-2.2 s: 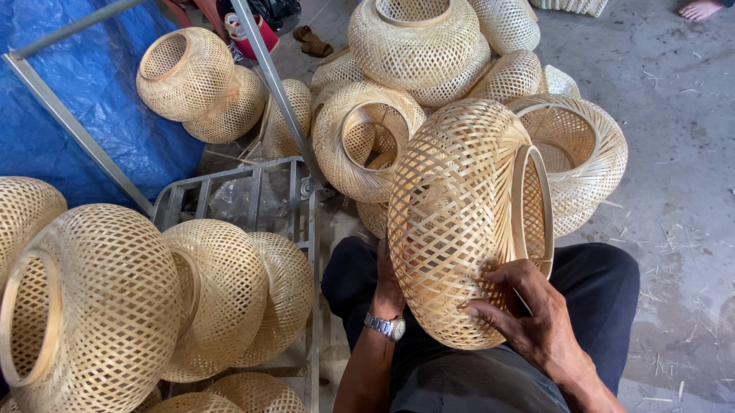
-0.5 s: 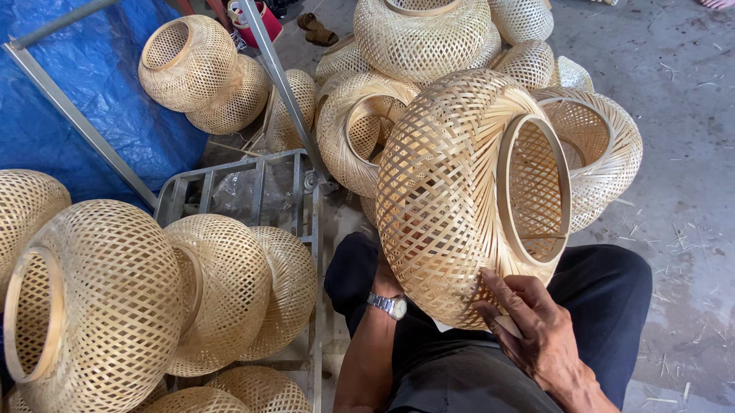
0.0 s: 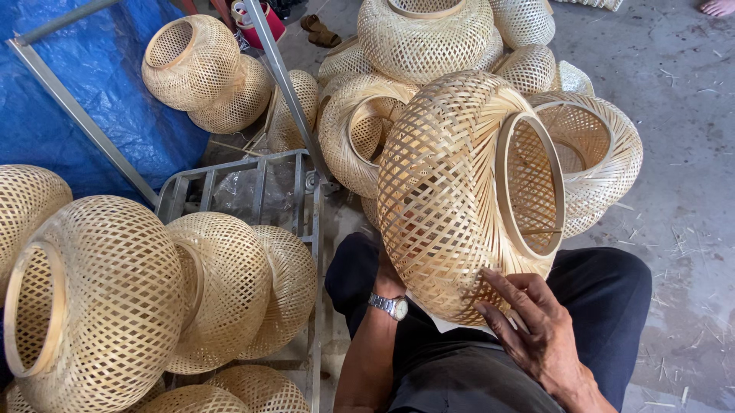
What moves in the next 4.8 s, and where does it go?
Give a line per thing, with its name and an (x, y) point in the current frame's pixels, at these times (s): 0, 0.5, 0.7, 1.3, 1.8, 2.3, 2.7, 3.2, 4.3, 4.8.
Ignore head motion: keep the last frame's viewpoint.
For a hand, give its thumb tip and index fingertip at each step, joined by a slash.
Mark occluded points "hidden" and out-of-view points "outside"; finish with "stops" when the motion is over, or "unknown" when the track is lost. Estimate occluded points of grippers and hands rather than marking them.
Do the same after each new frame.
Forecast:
woven bamboo lampshade: (470, 198) (473, 202) (473, 204) (473, 212) (469, 204) (468, 205) (471, 211) (480, 222) (479, 230) (477, 217)
knife with wooden handle: (517, 322) (529, 313) (534, 309) (535, 309) (571, 322) (570, 304) (583, 296) (583, 291) (592, 283) (576, 302)
left hand: (390, 233)/(409, 224) (390, 230)/(408, 218) (390, 234)/(402, 218) (398, 232)/(412, 219) (390, 235)/(402, 218) (397, 235)/(405, 218) (402, 229)/(410, 216) (409, 236)/(412, 215) stops
right hand: (481, 312)/(488, 272) (481, 313)/(490, 279) (482, 312)/(494, 281) (480, 315)/(493, 290) (554, 285)/(551, 270) (571, 287)/(552, 254) (512, 297)/(500, 248) (512, 296)/(478, 265) (519, 273)/(497, 244) (508, 296)/(498, 246)

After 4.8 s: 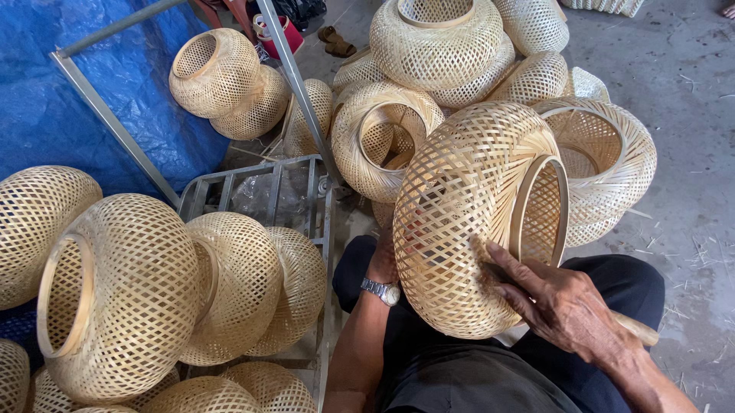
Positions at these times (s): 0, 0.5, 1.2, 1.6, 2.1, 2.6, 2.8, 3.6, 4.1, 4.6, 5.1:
woven bamboo lampshade: (479, 220) (484, 228) (483, 227) (483, 230) (481, 227) (474, 219) (474, 219) (469, 215) (474, 209) (467, 204) (460, 210)
knife with wooden handle: (567, 299) (579, 299) (578, 306) (578, 304) (592, 303) (536, 307) (539, 301) (712, 326) (608, 320) (604, 313) (574, 318)
left hand: (412, 236)/(417, 216) (423, 240)/(426, 219) (416, 229)/(423, 209) (408, 232)/(419, 215) (424, 246)/(427, 225) (403, 229)/(407, 210) (396, 227)/(406, 212) (403, 214)/(418, 208) (412, 216)/(424, 214) stops
right hand: (503, 294)/(492, 245) (507, 294)/(473, 262) (530, 292)/(532, 243) (508, 297)/(495, 253) (553, 273)/(557, 234) (503, 290)/(515, 242) (504, 285)/(511, 240) (717, 264)/outside (541, 295)/(559, 235) (515, 288)/(516, 226) (505, 307)/(497, 262)

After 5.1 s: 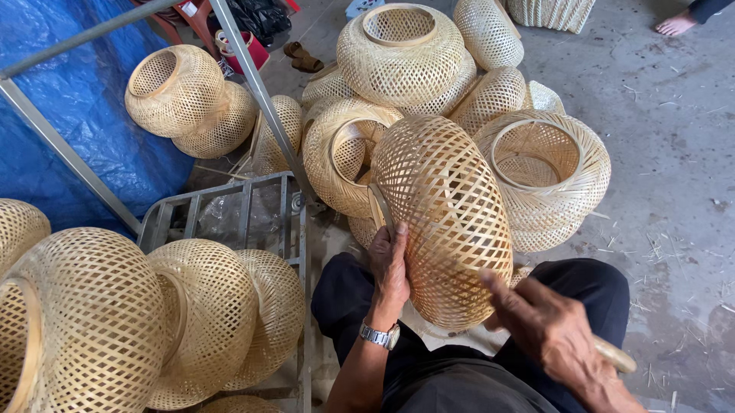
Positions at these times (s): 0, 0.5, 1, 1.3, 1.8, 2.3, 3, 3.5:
woven bamboo lampshade: (442, 221) (445, 214) (445, 208) (444, 210) (442, 216) (446, 221) (462, 192) (465, 171)
knife with wooden handle: (559, 325) (545, 313) (532, 301) (523, 293) (519, 297) (565, 278) (547, 290) (553, 282)
left hand: (399, 226)/(405, 232) (388, 232)/(401, 230) (388, 234)/(402, 228) (395, 241)/(406, 232) (396, 243)/(407, 238) (396, 241)/(401, 249) (405, 188)/(416, 189) (426, 206)/(427, 193)
right hand: (492, 317)/(482, 273) (528, 286)/(524, 257) (488, 299)/(492, 269) (480, 294)/(489, 263) (480, 296)/(485, 274) (526, 248)/(534, 222) (520, 271)/(521, 216) (539, 247)/(523, 212)

